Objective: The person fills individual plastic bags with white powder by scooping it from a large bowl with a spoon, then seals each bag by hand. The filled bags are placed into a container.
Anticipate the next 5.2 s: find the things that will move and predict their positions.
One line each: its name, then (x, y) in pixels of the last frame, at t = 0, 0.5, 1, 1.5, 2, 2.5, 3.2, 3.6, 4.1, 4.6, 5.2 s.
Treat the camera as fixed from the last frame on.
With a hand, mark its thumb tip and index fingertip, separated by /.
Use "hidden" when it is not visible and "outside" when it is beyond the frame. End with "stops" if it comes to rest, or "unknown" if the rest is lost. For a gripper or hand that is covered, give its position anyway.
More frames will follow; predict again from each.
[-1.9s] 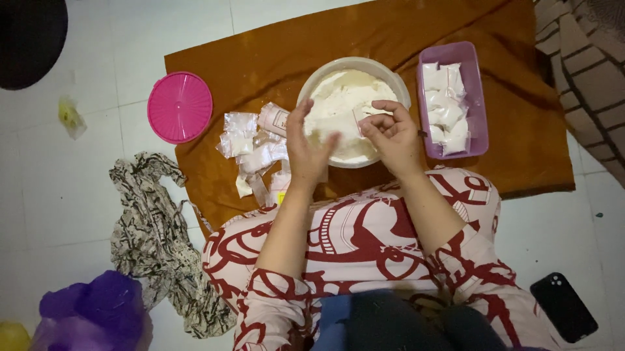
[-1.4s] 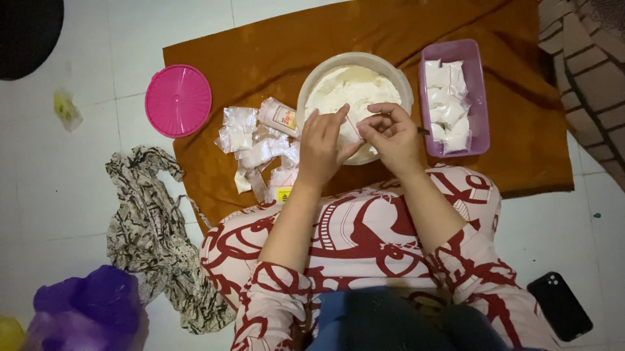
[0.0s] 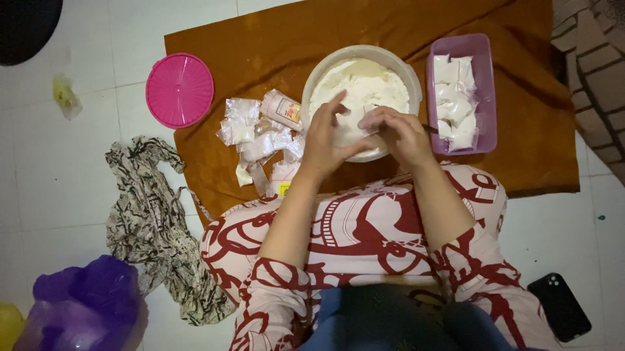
small clear plastic zip bag: (359, 123) (347, 123) (348, 128) (360, 128) (358, 129) (358, 129) (350, 124) (325, 107) (329, 109) stops
metal spoon: (424, 127) (424, 127) (424, 127) (424, 127) (424, 127) (424, 127) (424, 127) (424, 127) (399, 116) (409, 108) (412, 112)
left hand: (376, 143)/(346, 91) (331, 112)/(329, 111) (346, 121)/(342, 122) (361, 149)/(361, 102) (366, 137)/(359, 116) (362, 137)/(358, 107) (361, 132)/(350, 110) (345, 111)/(323, 89) (351, 112)/(328, 91) stops
right hand: (386, 114)/(369, 128) (383, 117)/(364, 126) (359, 135)/(359, 130) (365, 127)/(360, 134) (376, 132)/(360, 131) (376, 135)/(357, 130) (382, 127)/(364, 118) (445, 112)/(477, 89) (411, 114)/(404, 110) (426, 105)/(414, 107) (443, 101)/(428, 107)

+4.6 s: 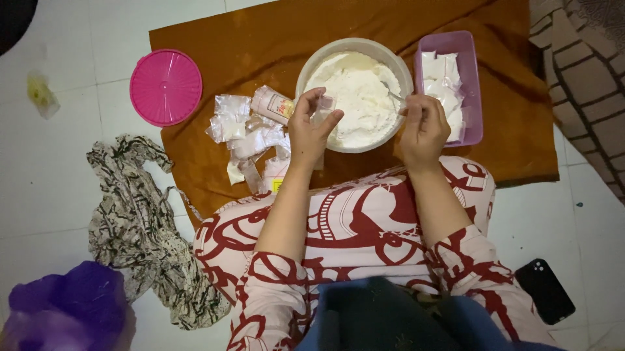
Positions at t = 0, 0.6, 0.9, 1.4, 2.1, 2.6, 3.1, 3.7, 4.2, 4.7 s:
small clear plastic zip bag: (323, 106) (324, 106) (325, 106) (325, 107) (337, 113) (340, 113) (340, 114) (323, 104) (330, 107) (331, 107)
metal spoon: (403, 100) (405, 105) (406, 102) (410, 97) (417, 89) (373, 98) (327, 130) (392, 92) (407, 103) (408, 94)
left hand: (346, 111)/(323, 90) (346, 111)/(324, 90) (348, 113)/(325, 91) (347, 114)/(323, 91) (355, 123)/(335, 95) (357, 124)/(340, 96) (358, 123)/(340, 94) (345, 108)/(321, 84) (351, 111)/(328, 86) (353, 112)/(328, 85)
right hand: (416, 100)/(405, 103) (432, 97)/(417, 103) (441, 96)/(424, 102) (453, 96)/(442, 98) (481, 71)/(467, 75) (446, 52)/(434, 60) (357, 113)/(353, 117) (456, 98)/(436, 92) (423, 97)/(411, 100) (447, 92)/(432, 93)

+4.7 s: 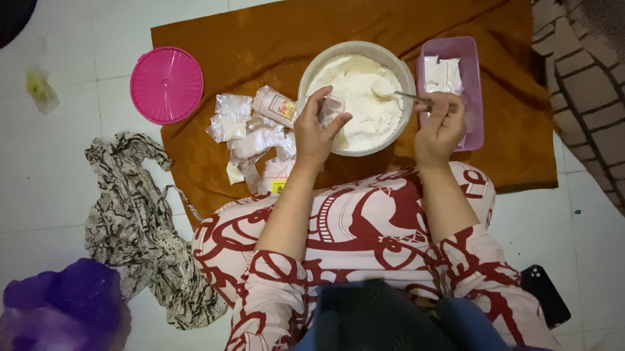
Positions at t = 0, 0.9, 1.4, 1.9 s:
small clear plastic zip bag: (331, 109) (340, 112) (343, 113) (338, 112)
metal spoon: (410, 97) (434, 81) (410, 73) (357, 105)
left hand: (353, 115)/(329, 87) (359, 124)/(342, 94) (363, 127)/(348, 95) (363, 120)/(343, 92)
right hand: (445, 98)/(430, 98) (489, 60)/(478, 60) (448, 34)/(438, 40) (363, 88)/(359, 94)

